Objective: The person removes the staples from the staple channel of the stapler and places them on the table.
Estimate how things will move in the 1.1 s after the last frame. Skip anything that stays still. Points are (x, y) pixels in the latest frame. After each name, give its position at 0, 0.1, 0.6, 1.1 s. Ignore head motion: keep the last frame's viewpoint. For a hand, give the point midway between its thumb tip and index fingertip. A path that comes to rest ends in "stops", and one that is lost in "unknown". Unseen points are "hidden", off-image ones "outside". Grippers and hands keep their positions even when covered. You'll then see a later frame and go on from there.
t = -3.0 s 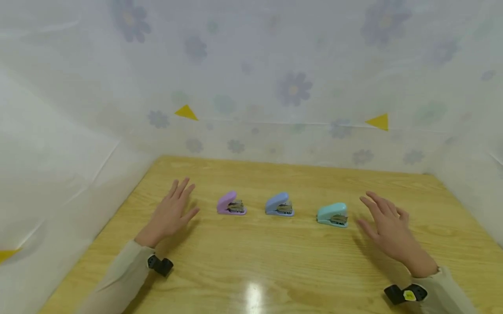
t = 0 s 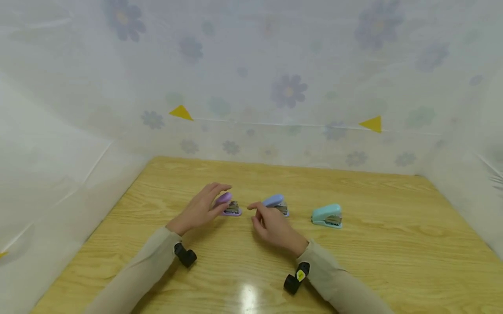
right hand: (251, 213) (250, 213) (243, 207) (239, 207)

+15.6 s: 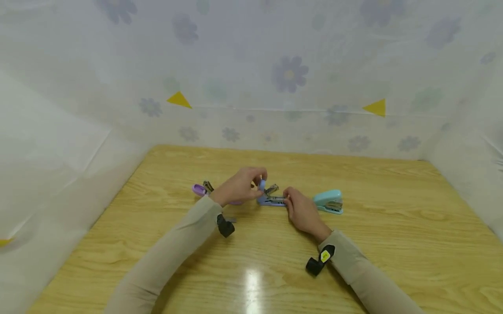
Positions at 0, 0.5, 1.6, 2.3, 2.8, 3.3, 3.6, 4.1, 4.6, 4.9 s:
left hand: (266, 188) (246, 191) (246, 193) (247, 196) stops
right hand: (286, 199) (286, 199) (279, 200) (282, 203) (287, 202) (287, 199) (287, 196) (285, 200) (287, 197) (280, 208)

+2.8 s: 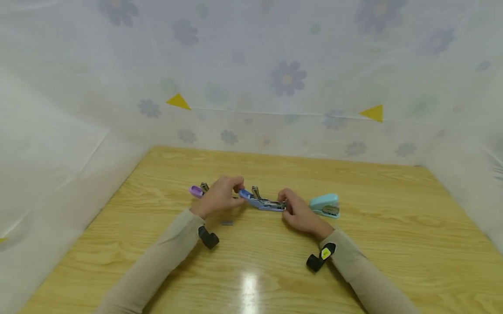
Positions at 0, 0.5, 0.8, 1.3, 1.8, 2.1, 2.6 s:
strip of staples: hidden hidden hidden hidden (276, 201) (272, 205) (270, 226)
right hand: (283, 206) (283, 203) (283, 199) (281, 203) (283, 200) (276, 211) (270, 228)

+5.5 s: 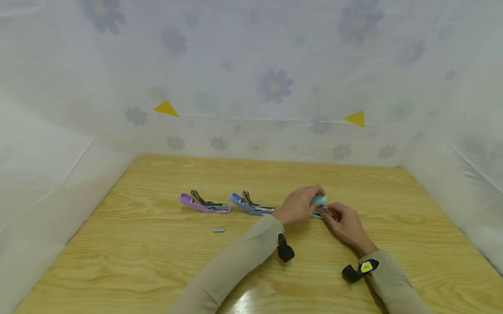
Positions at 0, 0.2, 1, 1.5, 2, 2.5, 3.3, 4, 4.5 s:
teal stapler: (318, 207) (318, 207) (317, 207) (312, 207) (310, 207) (306, 208) stops
left hand: (325, 199) (324, 199) (322, 201) (316, 198) (308, 199) (296, 202) stops

